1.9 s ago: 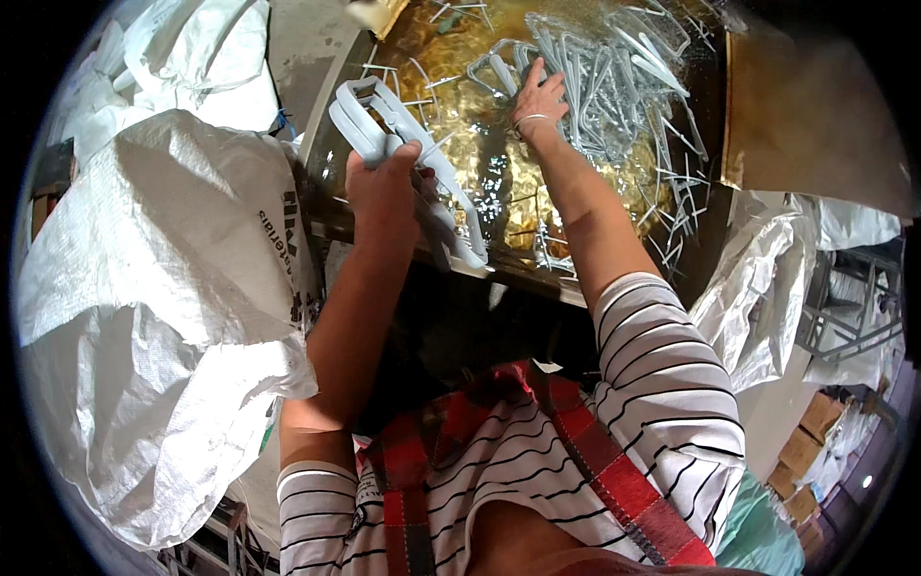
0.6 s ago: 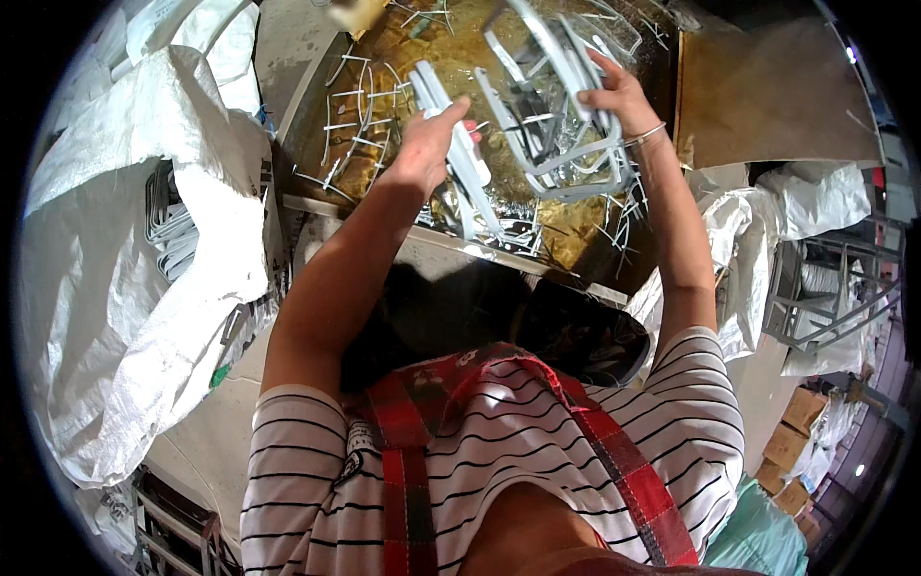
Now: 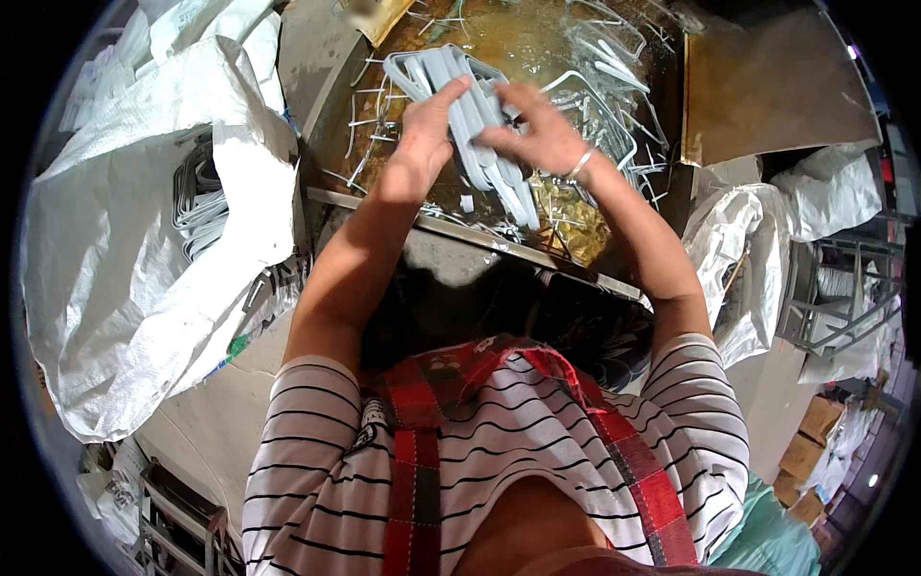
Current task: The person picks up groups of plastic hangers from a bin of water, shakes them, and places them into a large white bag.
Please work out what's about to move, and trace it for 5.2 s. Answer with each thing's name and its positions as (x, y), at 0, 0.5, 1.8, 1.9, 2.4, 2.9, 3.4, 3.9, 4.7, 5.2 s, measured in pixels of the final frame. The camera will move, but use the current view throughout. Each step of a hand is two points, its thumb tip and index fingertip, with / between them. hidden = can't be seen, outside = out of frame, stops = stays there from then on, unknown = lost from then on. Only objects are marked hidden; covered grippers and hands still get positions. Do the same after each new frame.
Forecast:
bunch of grey plastic hangers: (468, 122) (459, 104) (465, 94) (467, 89) (489, 89) (517, 108) (418, 102) (503, 118) (414, 92) (450, 85)
left hand: (466, 80)/(468, 83) (431, 63)/(442, 67) (406, 55)/(425, 54) (407, 57)/(432, 55) (429, 68)/(447, 72) (421, 76)/(428, 81) (430, 65)/(433, 57) (512, 113)/(523, 100) (352, 55)/(369, 49) (401, 44)/(425, 45)
right hand: (492, 132)/(511, 86) (543, 147)/(546, 147) (569, 108)/(529, 120) (554, 114)/(522, 120) (566, 127)/(561, 128) (611, 152)/(610, 149) (676, 138)/(674, 114) (549, 64)/(541, 36) (556, 172)/(548, 163) (501, 163)/(508, 179)

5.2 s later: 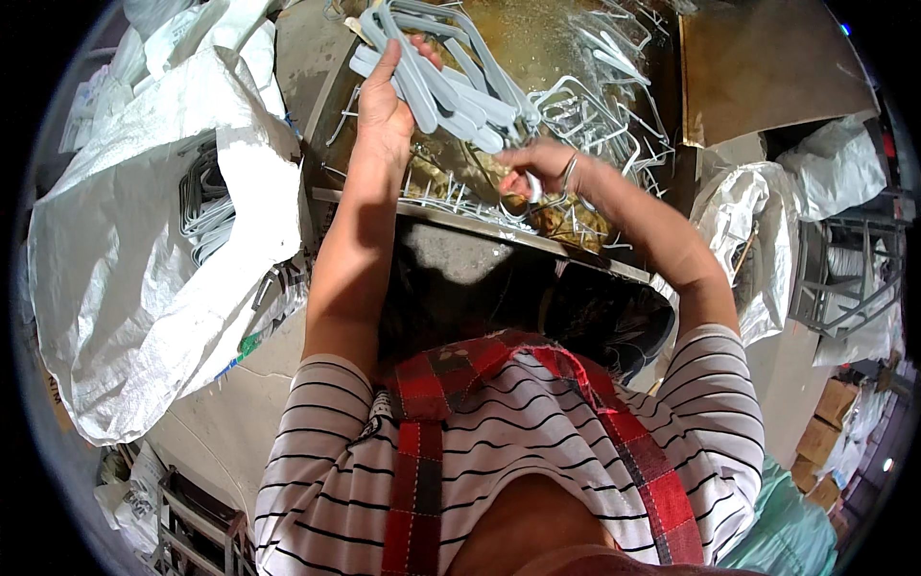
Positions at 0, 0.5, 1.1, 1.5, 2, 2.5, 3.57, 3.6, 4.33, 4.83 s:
bunch of grey plastic hangers: (443, 79) (468, 70) (482, 96) (471, 117) (513, 119) (255, 309) (139, 296) (141, 276) (165, 254) hidden
large white woven bag: (164, 248) (164, 248) (164, 248) (164, 248) (164, 248) (164, 248) (204, 229) (202, 231) (214, 234) (189, 276)
left hand: (392, 42)/(416, 42) (497, 113)/(493, 101) (399, 47)/(459, 59) (471, 74)/(478, 75) (458, 84)/(485, 80) (83, 338)/(97, 285) (101, 198)/(116, 192) (105, 194)/(119, 192) (186, 188)/(167, 253) (213, 366)/(201, 333)
right hand: (501, 152)/(509, 169) (567, 63)/(548, 66) (520, 160)/(522, 125) (549, 140)/(559, 104) (567, 112)/(551, 104) (216, 82)/(243, 74) (227, 100)/(234, 76) (216, 96)/(222, 75) (105, 164)/(129, 139) unknown

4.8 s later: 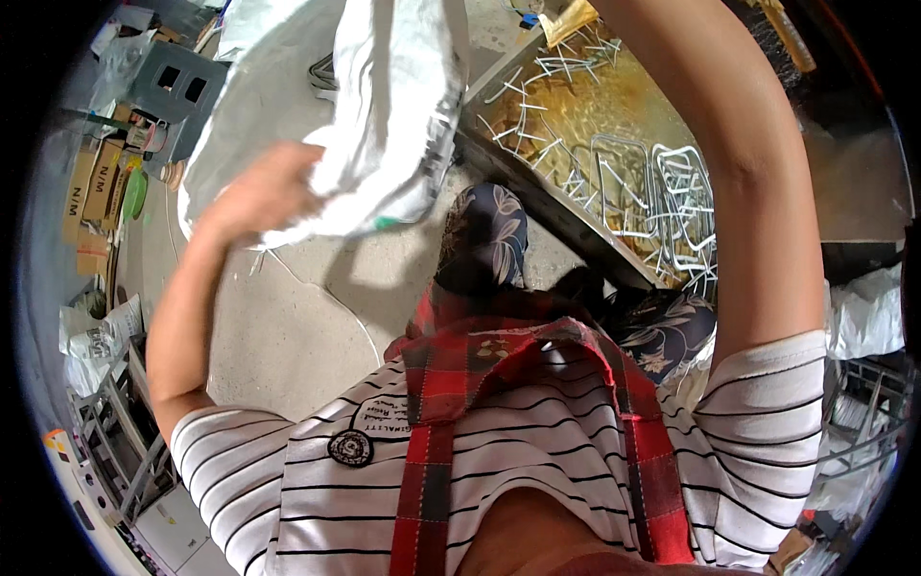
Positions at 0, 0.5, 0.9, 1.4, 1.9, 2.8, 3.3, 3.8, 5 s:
bunch of grey plastic hangers: (662, 194) (662, 194) (654, 188) (642, 185) (638, 144) (604, 99) (613, 130) (664, 132) (643, 136)
large white woven bag: (331, 122) (369, 89) stops
left hand: (321, 200)/(321, 169) (157, 156)/(155, 102) (611, 137)/(611, 140) (592, 176)/(584, 179) (640, 123)/(632, 133) (610, 112)/(603, 109) (627, 135)/(623, 134) (650, 151)/(658, 125) (641, 135)/(639, 126)
right hand: outside (685, 86)/(688, 84) (697, 172)/(696, 170) (702, 199)/(704, 201) (701, 172)/(711, 178) (651, 169)/(679, 159) (695, 181)/(706, 166) (674, 150)/(676, 137) (669, 100)/(665, 101)

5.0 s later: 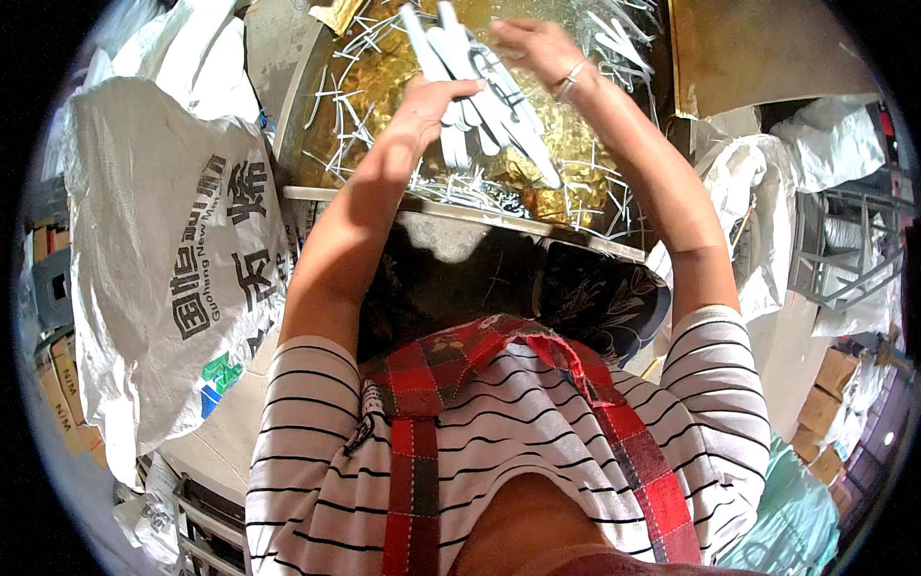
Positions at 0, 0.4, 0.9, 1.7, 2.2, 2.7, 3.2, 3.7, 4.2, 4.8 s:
bunch of grey plastic hangers: (475, 94) (463, 59) (452, 42) (488, 41) (484, 53) (482, 63) (505, 85) (486, 100) (443, 67) (404, 57)
left hand: (480, 86)/(476, 74) (447, 54)/(460, 47) (427, 62)/(442, 42) (432, 34)/(460, 53) (418, 38)/(429, 53) (389, 41)/(388, 43) (470, 53)/(471, 46) (506, 85)/(503, 73) (424, 34)/(433, 29) (363, 28)/(373, 27)
right hand: (492, 29)/(494, 29) (559, 75)/(537, 78) (523, 74)/(509, 75) (559, 83)/(566, 90) (553, 92)/(555, 101) (599, 111)/(609, 115) (603, 71)/(586, 22) (521, 29)/outside (525, 78)/(520, 74) (464, 117)/(482, 26)

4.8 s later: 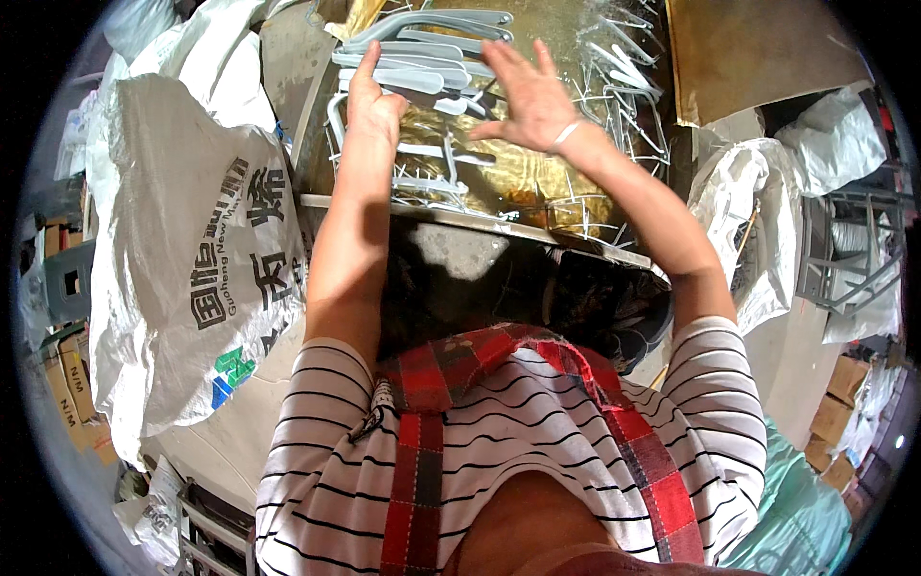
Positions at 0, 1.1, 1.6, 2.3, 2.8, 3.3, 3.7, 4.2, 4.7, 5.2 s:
bunch of grey plastic hangers: (417, 72) (399, 68) (484, 75) (474, 113) (491, 131) (438, 139) (451, 155) (125, 36) (103, 337) (153, 304)
large white woven bag: (194, 259) (194, 259) (194, 259) (194, 259) (194, 259) (194, 259) (194, 259) (194, 259) (194, 256) (210, 306)
left hand: (379, 44)/(388, 43) (394, 39)/(382, 41) (514, 105)/(507, 80) (437, 53)/(461, 52) (455, 69)/(489, 52) (352, 94)/(408, 56) (337, 138)/(410, 81) (95, 327)/(103, 320) (151, 409)/(125, 381) (181, 471)/(173, 451)
right hand: (474, 129)/(489, 42) (526, 109)/(541, 130) (516, 36)/(508, 40) (531, 210)/(516, 192) (513, 96)/(496, 108) (464, 122)/(452, 117) (492, 124)/(475, 102) unknown

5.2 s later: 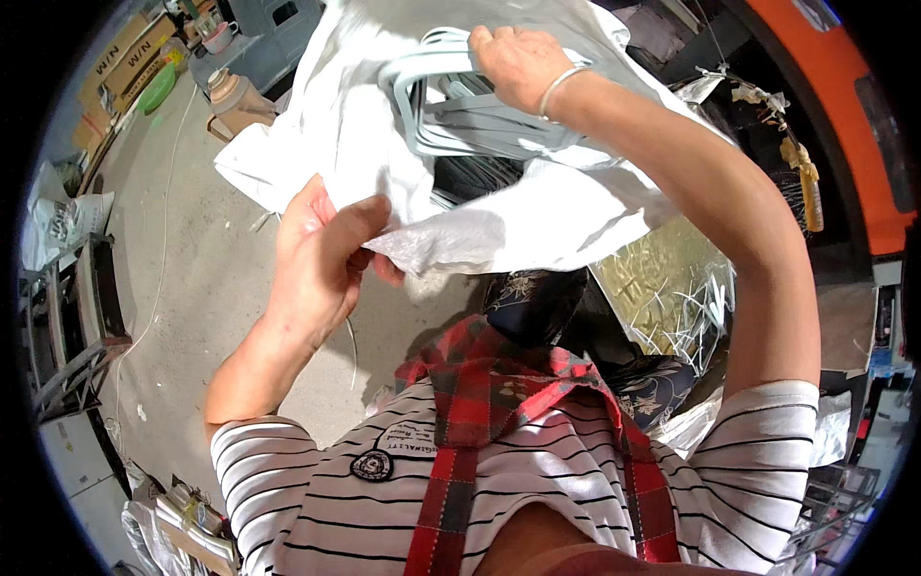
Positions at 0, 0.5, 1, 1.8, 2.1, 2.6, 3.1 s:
small bunch of grey plastic hangers: hidden hidden hidden (697, 311) (683, 324) (689, 268) (656, 222)
large white woven bag: (460, 158) (489, 149) (455, 127) (485, 142) stops
left hand: (385, 201)/(388, 178) (400, 122)/(381, 66) (268, 135)/(273, 91) (701, 285)/(709, 274) (672, 269)/(670, 259) (685, 294)/(685, 276) (665, 236)/(661, 229)
right hand: (503, 65)/(495, 48) (475, 150)/(474, 142) (460, 74)/(466, 57) (696, 326)/(697, 331) (683, 330)/(683, 334) (685, 269)/(682, 278) (685, 289)/(685, 295)

